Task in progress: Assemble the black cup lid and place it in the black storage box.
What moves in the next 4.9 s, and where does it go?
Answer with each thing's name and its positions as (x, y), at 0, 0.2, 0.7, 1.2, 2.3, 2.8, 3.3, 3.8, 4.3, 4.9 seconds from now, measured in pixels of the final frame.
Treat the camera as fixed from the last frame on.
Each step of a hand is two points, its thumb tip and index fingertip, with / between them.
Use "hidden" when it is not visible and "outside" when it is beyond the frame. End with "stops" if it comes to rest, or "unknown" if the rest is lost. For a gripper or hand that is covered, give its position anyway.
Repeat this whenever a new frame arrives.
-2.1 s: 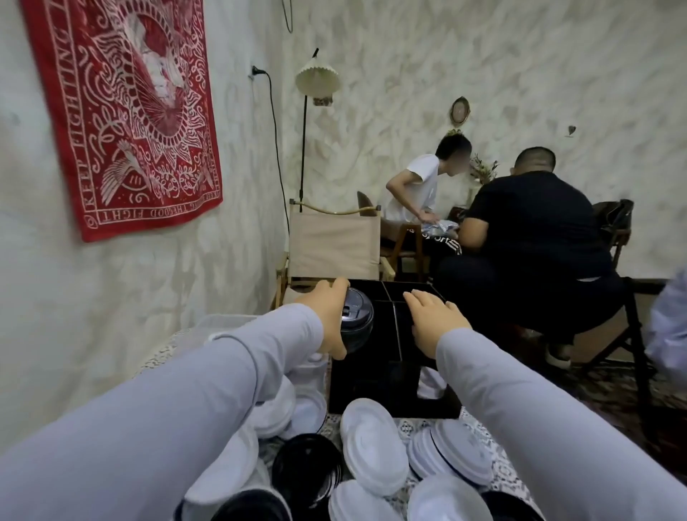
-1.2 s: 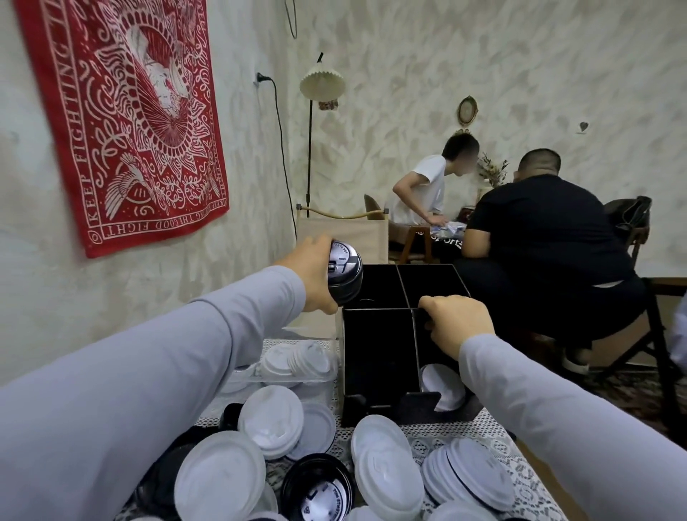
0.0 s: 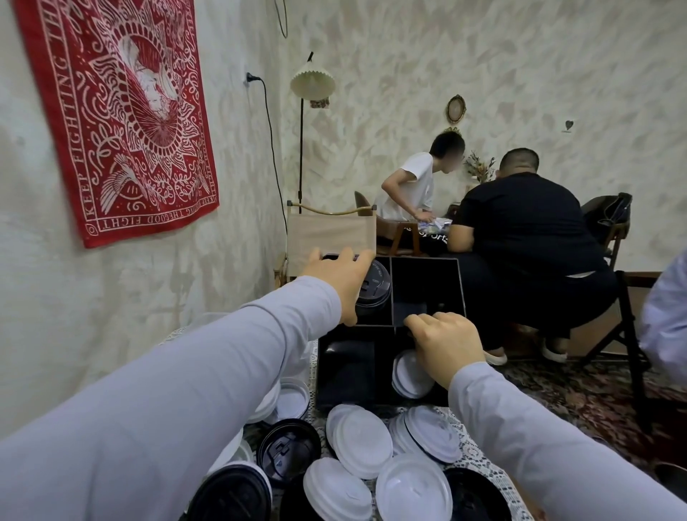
stack of black cup lids: (370, 286) (370, 283) (366, 288) (366, 295) (364, 301) (364, 297) (353, 294) stops
black divided storage box: (391, 331) (390, 330) (389, 329) (389, 328) (390, 330) (390, 329) (388, 324) (381, 340) (377, 348) (377, 352)
left hand: (350, 317)/(366, 260) (352, 316)/(369, 259) (339, 315)/(369, 262) (339, 301)/(376, 258) (337, 296)/(373, 269) (309, 318)/(336, 313) (334, 326)/(346, 310) (329, 296)/(342, 291) (329, 302)/(340, 300) (319, 335)/(326, 304)
right hand: (434, 352)/(421, 340) (432, 353)/(419, 340) (431, 350)/(417, 339) (428, 346)/(415, 337) (432, 349)/(415, 336) (428, 345)/(415, 334) (428, 341)/(415, 329) (408, 310)/(392, 298) (401, 317)/(387, 305) (389, 336)/(381, 311)

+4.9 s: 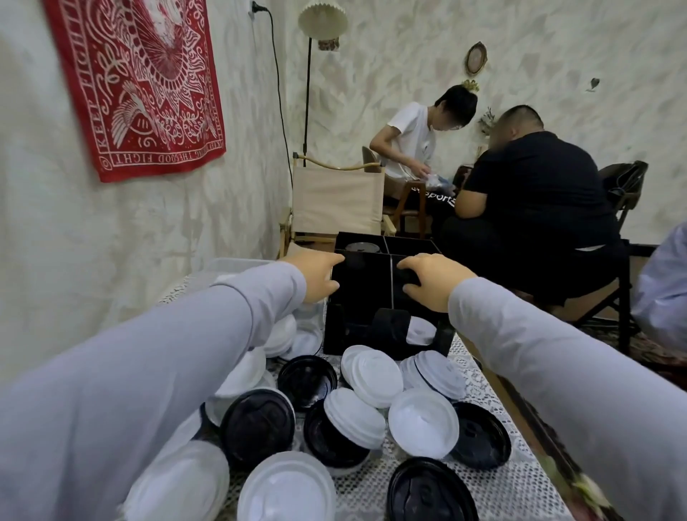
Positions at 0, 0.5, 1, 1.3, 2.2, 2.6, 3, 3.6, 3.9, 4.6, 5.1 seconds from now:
black cup lid: (258, 425) (258, 425) (272, 426) (276, 416) (276, 396) (290, 386) (278, 381) (271, 392) (273, 396) (269, 394) (261, 390)
black cup lid: (331, 438) (331, 438) (331, 438) (331, 438) (331, 438) (331, 438) (331, 438) (331, 438) (325, 439) (325, 422) (311, 428)
left hand: (337, 279)/(342, 251) (309, 378)/(317, 358) (247, 464)/(288, 398) (262, 448)/(288, 391) (241, 437)/(283, 338) (257, 415)/(281, 352) (283, 436)/(284, 334) (264, 441)/(276, 344) (269, 446)/(280, 346) (265, 447)/(276, 346) (256, 437)/(266, 342)
right hand: (404, 284)/(396, 260) (350, 374)/(338, 339) (324, 440)/(300, 400) (328, 435)/(317, 399) (311, 440)/(268, 416) (290, 420)/(292, 405) (268, 428)/(261, 408) (335, 396)/(310, 389) (325, 443)/(289, 412) (354, 405)/(332, 397) (338, 407)/(338, 403)

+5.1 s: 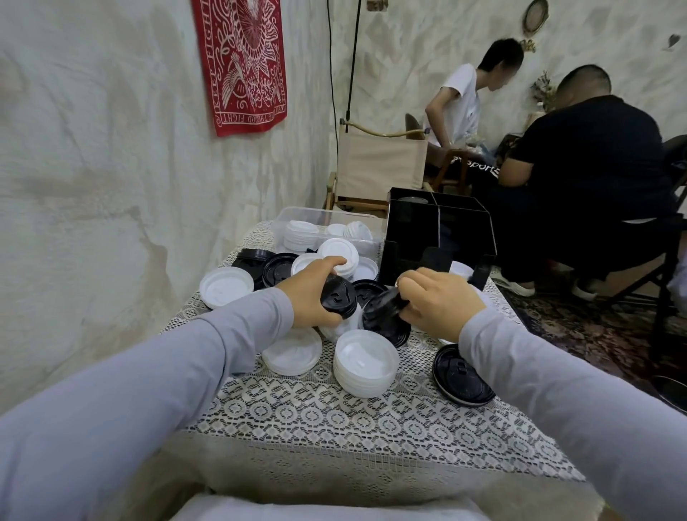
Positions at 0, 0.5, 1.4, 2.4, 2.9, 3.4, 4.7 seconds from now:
black cup lid: (337, 297) (343, 299) (345, 300) (353, 289) (360, 292) (352, 291) (346, 297)
black cup lid: (383, 309) (388, 323) (386, 308) (369, 292) (362, 289) hidden hidden
black cup lid: (393, 332) (393, 332) (393, 332) (393, 332) (393, 332) (393, 332) (400, 314)
left hand: (342, 316)/(346, 257) (349, 322)/(351, 261) (352, 326)/(348, 261) (369, 324)/(365, 254) (365, 320)/(362, 266) (359, 318)/(351, 260) (355, 324)/(346, 278)
right hand: (402, 298)/(403, 293) (413, 353)/(410, 337) (367, 311)/(380, 275) (376, 317)/(348, 281) (373, 285)/(373, 264) (381, 277)/(379, 267) (398, 284)/(384, 280)

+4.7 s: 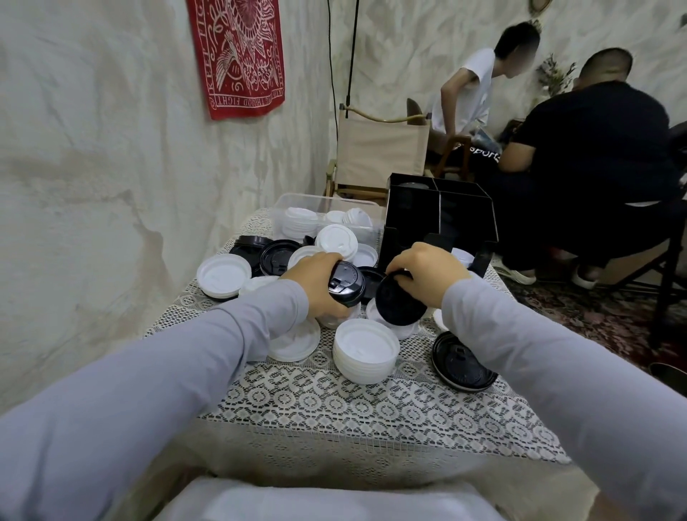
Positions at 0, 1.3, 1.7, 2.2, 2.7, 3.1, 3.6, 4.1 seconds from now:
black cup lid: (345, 284) (358, 282) (358, 286) (358, 292) (356, 282) (376, 269) (372, 270) (371, 273)
black cup lid: (399, 300) (363, 273) (359, 280) hidden hidden hidden hidden hidden
left hand: (354, 311)/(344, 265) (364, 313)/(362, 235) (359, 318)/(364, 260) (358, 333)/(368, 274) (353, 316)/(362, 251) (357, 261)/(347, 248) (360, 266)/(357, 264) (352, 275)/(355, 266)
right hand: (397, 270)/(383, 266) (383, 287)/(361, 267) (371, 300)/(358, 278) (376, 300)/(354, 284) (370, 270)/(365, 264) (381, 262)/(376, 265) (373, 264)/(366, 262) (370, 269)/(361, 258)

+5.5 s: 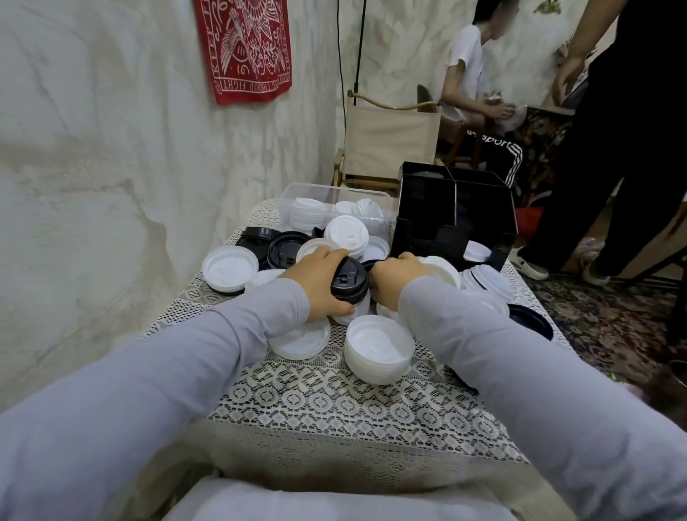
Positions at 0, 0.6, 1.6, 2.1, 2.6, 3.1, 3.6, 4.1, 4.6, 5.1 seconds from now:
black cup lid: (348, 279) (350, 282) (357, 279) (388, 269) (392, 272) (376, 270) (383, 277) (406, 287) (423, 304) (419, 305)
black cup lid: (371, 270) (369, 269) (404, 255) (407, 270) hidden hidden hidden hidden hidden hidden
black cup lid: (487, 380) (487, 380) (487, 380) (487, 380) (487, 380) (487, 380) (487, 380) (487, 380) (518, 372) (529, 353)
left hand: (355, 308)/(350, 245) (355, 310)/(352, 246) (365, 306)/(361, 241) (386, 303)/(396, 233) (390, 307)/(401, 235) (377, 304)/(383, 237) (378, 307)/(393, 247) (411, 324)/(418, 243) (430, 340)/(439, 256) (428, 342)/(434, 258)
right hand: (378, 281)/(377, 289) (377, 270)/(381, 274) (430, 230)/(411, 243) (407, 235)/(403, 255) (389, 241)/(381, 250) (380, 253)/(365, 255) (372, 268)/(365, 262) (483, 327)/(472, 315) (479, 327)/(471, 320) (491, 305)/(482, 298)

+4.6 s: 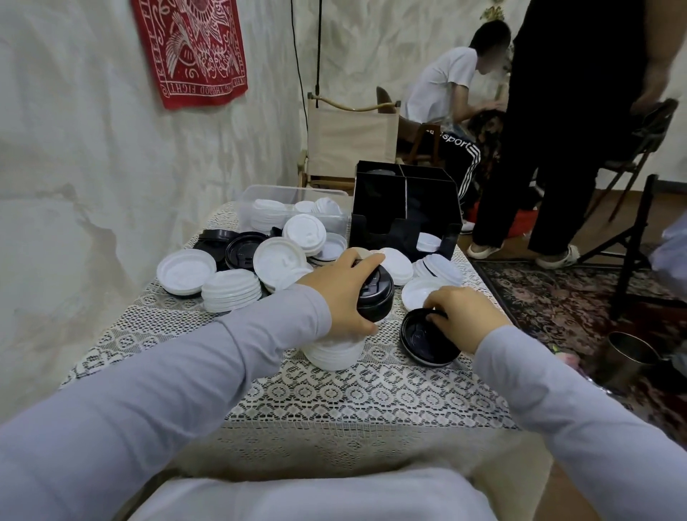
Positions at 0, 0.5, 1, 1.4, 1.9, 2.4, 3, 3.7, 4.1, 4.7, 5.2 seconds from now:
black cup lid: (372, 292) (369, 293) (370, 291) (380, 292) (408, 295) (404, 298) (400, 301) (384, 301) stops
black cup lid: (429, 336) (426, 315) (425, 331) (430, 333) (436, 314) hidden hidden hidden hidden hidden hidden
black cup lid: hidden hidden hidden hidden hidden (417, 347) (417, 347) (425, 334) (426, 332) (430, 329) (449, 335)
left hand: (380, 324)/(385, 246) (378, 327)/(381, 249) (379, 323)/(383, 247) (386, 327)/(392, 247) (408, 337)/(422, 248) (407, 340)/(418, 250) (387, 337)/(409, 262) (378, 336)/(393, 260) (374, 337)/(389, 260) (376, 335)/(384, 256) (381, 335)/(387, 244)
right hand: (428, 310)/(422, 305) (436, 289)/(428, 283) (419, 353)/(431, 344) (418, 372)/(440, 291) (404, 341)/(436, 261) (402, 330)/(424, 254) (416, 319)/(420, 266) (433, 318)/(438, 320) (438, 313)/(441, 319) (451, 316)/(449, 301) (481, 332)/(470, 317)

